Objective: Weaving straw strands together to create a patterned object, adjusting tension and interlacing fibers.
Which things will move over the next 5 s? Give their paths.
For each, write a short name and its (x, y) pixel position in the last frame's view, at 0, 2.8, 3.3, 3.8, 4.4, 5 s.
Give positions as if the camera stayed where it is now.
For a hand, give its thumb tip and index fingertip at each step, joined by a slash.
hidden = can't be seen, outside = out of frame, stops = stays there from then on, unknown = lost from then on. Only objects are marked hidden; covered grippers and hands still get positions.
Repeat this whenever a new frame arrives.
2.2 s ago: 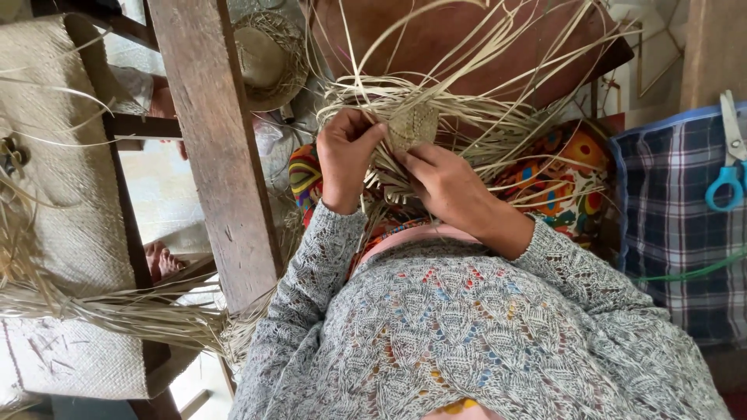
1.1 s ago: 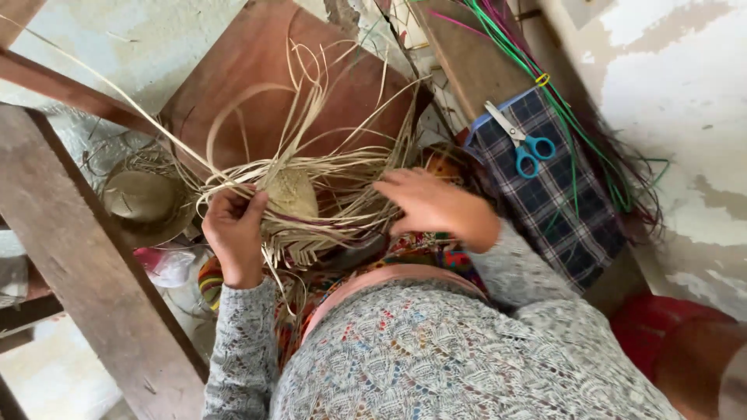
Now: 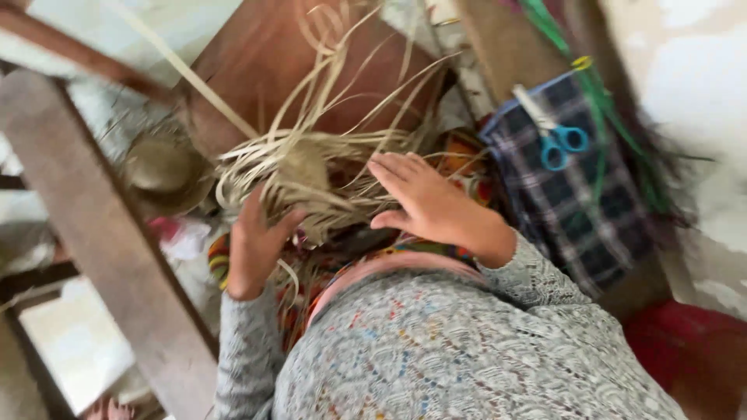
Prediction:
bundle of green and purple strands: (582, 65) outside outside stops
single purple strand: hidden (136, 357) (258, 271) (216, 249) (181, 229) (178, 256)
left hand: (309, 213)/(277, 183) (61, 335)/(56, 346) (321, 249)/(325, 246) (212, 245)/(229, 245) (94, 262)/(111, 282) (211, 203)/(228, 178)
right hand: (375, 222)/(372, 167) outside (334, 236)/(326, 233) (424, 8)/(434, 24) (369, 134)/(374, 140) (342, 327)/(344, 332)

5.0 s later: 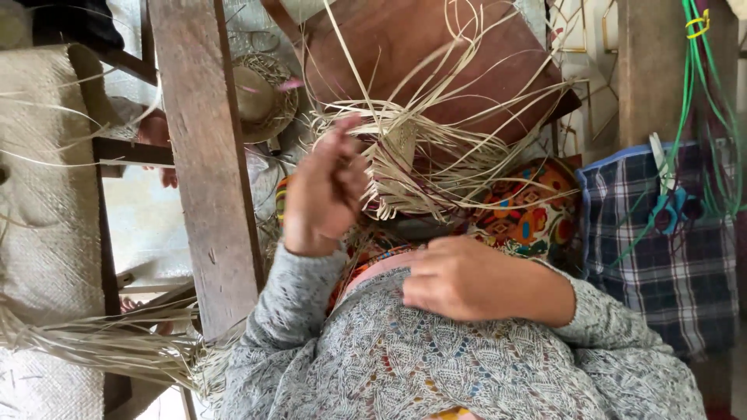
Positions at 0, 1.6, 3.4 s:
bundle of green and purple strands: (697, 26) (697, 26) outside
single purple strand: (350, 163) hidden (142, 227)
left hand: (334, 135)/(356, 117) (271, 90)/(204, 76) (331, 374)/(326, 368)
right hand: (411, 295)/(409, 300) (562, 280)/(547, 261) outside

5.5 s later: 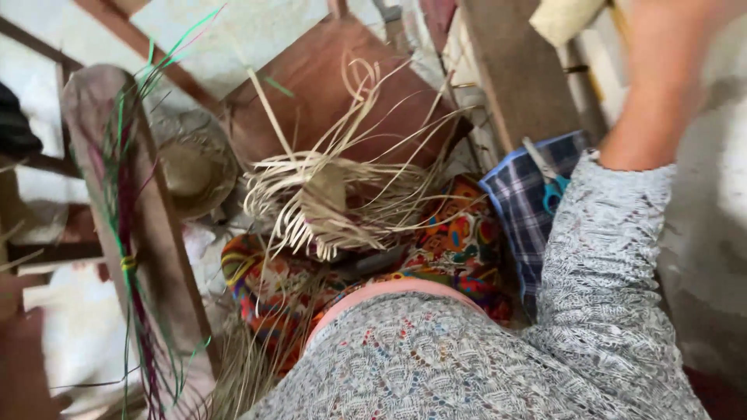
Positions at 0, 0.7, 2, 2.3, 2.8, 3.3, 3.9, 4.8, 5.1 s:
single purple strand: hidden hidden (345, 208) (330, 224) (293, 276) (291, 287) (285, 285) (374, 235) (327, 196)
left hand: (87, 304)/(91, 278) (346, 205)/(355, 198) (316, 224)/(317, 219) (345, 240)/(337, 235) (209, 210)/(225, 216) (171, 209)/(186, 206) (159, 198)/(178, 195) (363, 241)/(362, 247) (319, 219)/(316, 228)
right hand: outside (571, 121)/(593, 119) (436, 139)/(425, 131) (360, 207)/(353, 204) (353, 320)/(354, 316) (369, 310)/(361, 321) (381, 313)/(365, 329) (393, 231)/(394, 226) (411, 169)/(394, 157)

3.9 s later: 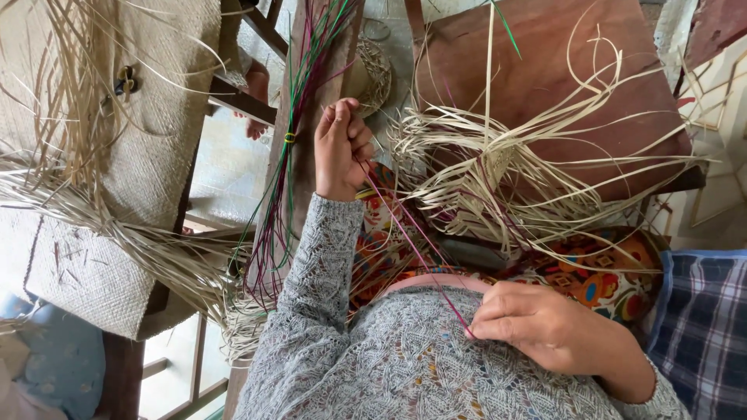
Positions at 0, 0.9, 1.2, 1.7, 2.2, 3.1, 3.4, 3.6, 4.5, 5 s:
partly woven straw piece: (490, 170) (490, 170) (490, 170) (490, 170) (490, 170) (481, 174) (480, 177) (480, 181) (487, 190) (498, 179)
single purple strand: (411, 245) (516, 246) (496, 183) (468, 161) (493, 156) (473, 151) (473, 153) (476, 155) (475, 161) (490, 167)
left hand: (339, 101)/(356, 106) (505, 248)/(499, 252) (475, 201)/(466, 208) (396, 146)/(394, 159) (336, 102)/(349, 92) (465, 146)/(468, 154) (469, 157)/(474, 151) (473, 158)/(481, 154) (475, 171)/(479, 167) (478, 169)/(483, 165)
right hand: (497, 335)/(471, 337) (536, 253)/(541, 249) (605, 203)/(598, 181) (533, 192)/(530, 187) (516, 158)/(518, 159) (480, 153)/(482, 148) (480, 153)/(481, 147) (479, 153)/(481, 148) (480, 162)/(486, 157) (488, 189)/(493, 195)

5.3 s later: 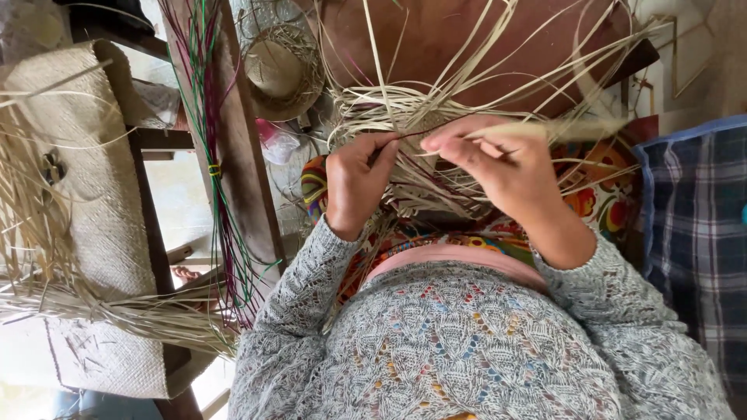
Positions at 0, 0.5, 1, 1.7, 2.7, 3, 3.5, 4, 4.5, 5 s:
partly woven straw piece: (418, 146) (415, 148) (420, 149) (416, 158) (420, 165) (418, 167) (419, 166) (422, 169) (409, 162) (408, 159)
single purple strand: (409, 135) (407, 142) (402, 153) hidden hidden hidden hidden hidden hidden hidden
left hand: (392, 140)/(398, 131) (388, 149)/(394, 140) (391, 155)/(396, 149) (395, 142)/(395, 142) (396, 153)/(400, 137) (395, 146)/(396, 136) (391, 145)/(392, 137) (391, 150)/(391, 148) (390, 137)/(383, 152) (384, 149)/(383, 143)
right hand: (432, 157)/(430, 156) (419, 167)/(418, 181) (405, 169)/(402, 163) (410, 150)/(411, 137) (399, 144)/(407, 142) (400, 162)/(415, 157) (422, 161)/(430, 161) (428, 144)/(421, 149) (408, 171)/(410, 168) (427, 169)/(422, 153)

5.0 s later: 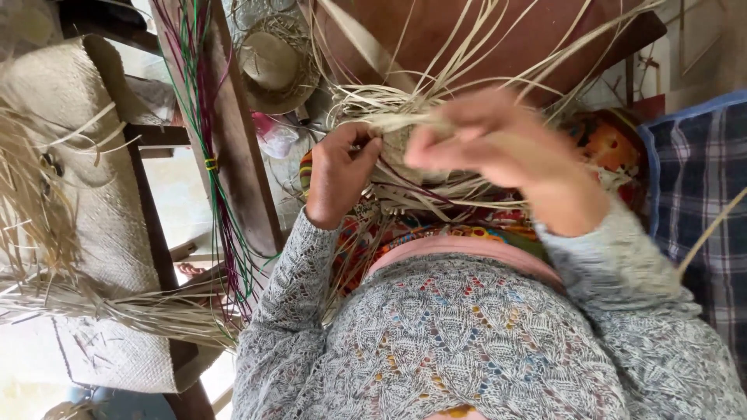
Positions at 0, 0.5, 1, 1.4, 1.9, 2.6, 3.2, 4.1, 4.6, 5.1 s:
partly woven straw piece: (404, 149) (408, 144) (402, 140) (403, 156) (398, 159) (409, 139) (404, 139) (398, 91) (399, 77) (425, 93)
left hand: (379, 140)/(377, 134) (379, 139)/(378, 144) (379, 140)/(374, 136) (391, 145)/(386, 139) (385, 140)/(377, 158) (381, 132)/(376, 136) (429, 237)/(422, 214) (378, 107)/(375, 111) (435, 225)/(435, 210) (342, 160)/(345, 164)
right hand: (422, 159)/(417, 143) (537, 39)/outside (420, 147)/(400, 160) (385, 110)/(378, 115) (367, 138)/(387, 149) (209, 385)/(199, 376) (432, 145)/(403, 117) (436, 139)/(415, 81) (433, 135)/(440, 133) (457, 133)/(455, 137)

